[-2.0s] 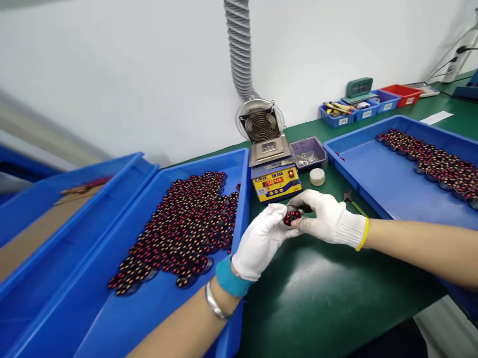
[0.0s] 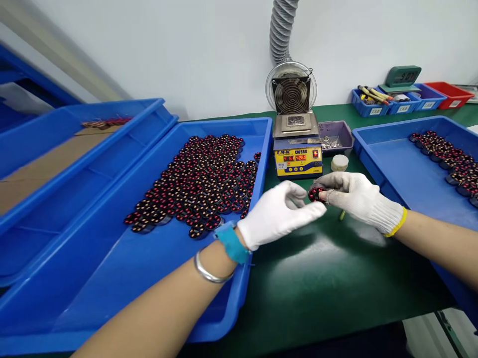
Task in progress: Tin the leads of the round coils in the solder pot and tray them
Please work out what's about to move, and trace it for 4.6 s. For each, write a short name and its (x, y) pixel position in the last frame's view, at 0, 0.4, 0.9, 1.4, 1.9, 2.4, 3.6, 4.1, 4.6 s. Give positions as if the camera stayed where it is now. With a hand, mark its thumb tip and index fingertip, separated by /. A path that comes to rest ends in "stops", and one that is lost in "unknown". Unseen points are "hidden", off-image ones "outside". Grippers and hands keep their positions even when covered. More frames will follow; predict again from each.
round black coil with red and copper windings: (317, 193) (319, 189) (320, 187) (319, 185) (321, 189) (317, 130) (287, 118) (289, 165) (299, 104)
left hand: (318, 202)/(304, 198) (288, 174)/(288, 191) (299, 176)/(294, 193) (324, 199)/(306, 210) (312, 186)/(306, 204) (318, 215)/(305, 225) (305, 181)/(300, 172) (289, 171)/(288, 165) (297, 175)/(298, 176)
right hand: (319, 194)/(312, 187) (320, 189)/(315, 183) (318, 186)/(317, 180) (320, 184)/(318, 177) (318, 189)/(318, 179) (319, 131)/(318, 126) (287, 118)/(291, 112) (282, 167)/(281, 162) (300, 115)/(297, 103)

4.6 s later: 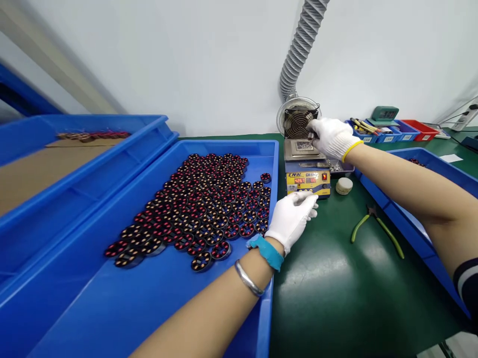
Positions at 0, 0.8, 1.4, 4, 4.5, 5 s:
round black coil with red and copper windings: (312, 133) (302, 129) (313, 135) hidden hidden hidden
left hand: (318, 197)/(316, 197) (323, 201)/(323, 207) (324, 204)/(324, 209) (240, 228)/(238, 218) (218, 276)/(206, 273) (214, 241)/(216, 246)
right hand: (313, 142)/(310, 132) (307, 135)/(306, 131) (313, 138)/(316, 136) (365, 211)/(357, 197) (343, 263)/(330, 254) (335, 256)/(322, 246)

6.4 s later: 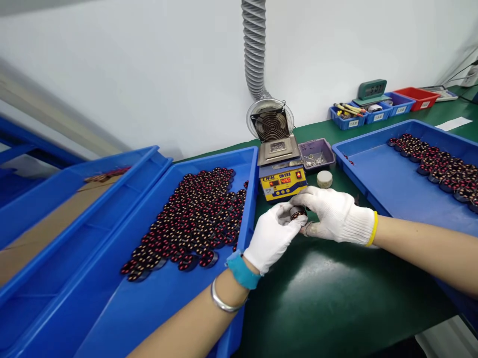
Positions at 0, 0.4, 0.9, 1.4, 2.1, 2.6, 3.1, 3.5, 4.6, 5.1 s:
round black coil with red and copper windings: (297, 213) (296, 212) (292, 212) (302, 211) (304, 204) (305, 195) (306, 197) (301, 203) (279, 132) (273, 139)
left hand: (308, 218)/(301, 210) (305, 217)/(293, 205) (303, 216)/(294, 205) (306, 224)/(295, 232) (275, 202)/(277, 219) (272, 195)/(278, 207) (305, 223)/(303, 220) (293, 205)/(293, 217) (321, 249)/(311, 258) (321, 250)/(312, 257)
right hand: (302, 231)/(292, 206) (309, 219)/(315, 211) (314, 205)/(314, 203) (308, 216)/(305, 210) (305, 203)/(306, 202) (306, 191)/(314, 195) (307, 192)/(313, 197) (304, 201)/(304, 198) (280, 135)/(285, 129) (278, 142)/(279, 136)

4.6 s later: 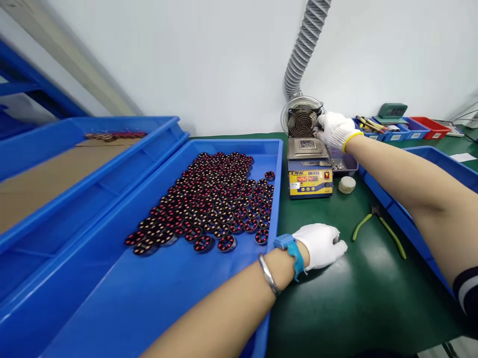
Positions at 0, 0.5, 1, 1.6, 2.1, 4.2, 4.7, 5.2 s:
round black coil with red and copper windings: (317, 130) (309, 135) (308, 142) (316, 173) (319, 127) hidden hidden hidden
round black coil with red and copper windings: (227, 243) (227, 243) (227, 243) (227, 243) (227, 243) (227, 243) (227, 243) (228, 253)
left hand: (349, 246)/(335, 254) (349, 247)/(335, 253) (330, 192)/(321, 186) (317, 188)/(317, 187) (328, 198)/(329, 201) (327, 202)/(320, 197) (205, 253)/(202, 244) (238, 255)/(227, 261)
right hand: (315, 133)/(319, 129) (311, 139)/(311, 134) (307, 141)/(312, 140) (315, 168)/(311, 165) (313, 133)/(316, 129) (431, 177)/(445, 175) unknown

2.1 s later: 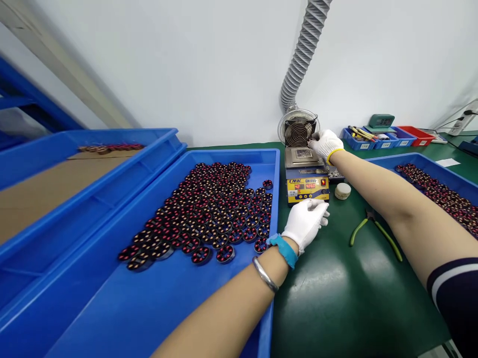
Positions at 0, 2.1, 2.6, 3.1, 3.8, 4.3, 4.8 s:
round black coil with red and copper windings: (226, 255) (226, 255) (226, 255) (229, 263) (320, 217) (312, 212) (325, 220)
left hand: (326, 204)/(327, 207) (326, 208)/(318, 203) (206, 264)/(203, 255) (239, 265)/(228, 271) (332, 221)/(319, 211) (326, 217)/(315, 210) (335, 230)/(325, 239)
right hand: (310, 143)/(312, 139) (422, 182)/(434, 179) unknown

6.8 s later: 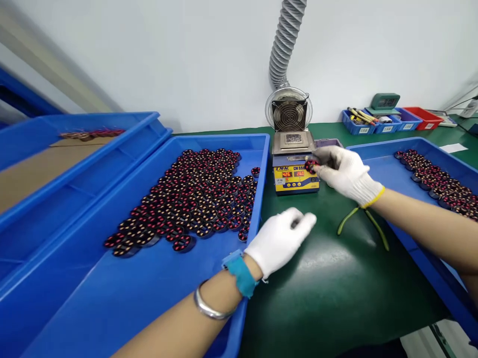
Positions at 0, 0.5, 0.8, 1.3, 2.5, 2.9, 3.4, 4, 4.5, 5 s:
round black coil with red and copper windings: (311, 165) (297, 125) (294, 129) (287, 130) (289, 120) (287, 123) (294, 121) (302, 122) (306, 123) hidden
left hand: (313, 219)/(304, 233) (318, 243)/(305, 249) (318, 246)/(306, 248) (304, 206)/(299, 198) (297, 200)/(297, 196) (301, 203)/(301, 200) (302, 204)/(302, 202) (304, 205)/(304, 205) (305, 205)/(306, 206) (306, 207)/(307, 208)
right hand: (315, 167)/(312, 154) (298, 130)/(296, 122) (297, 133)/(296, 125) (288, 132)/(289, 123) (302, 128)/(294, 121) (301, 133)/(292, 130) (297, 125)/(293, 114) (303, 125)/(305, 120) (304, 126)/(306, 125) unknown

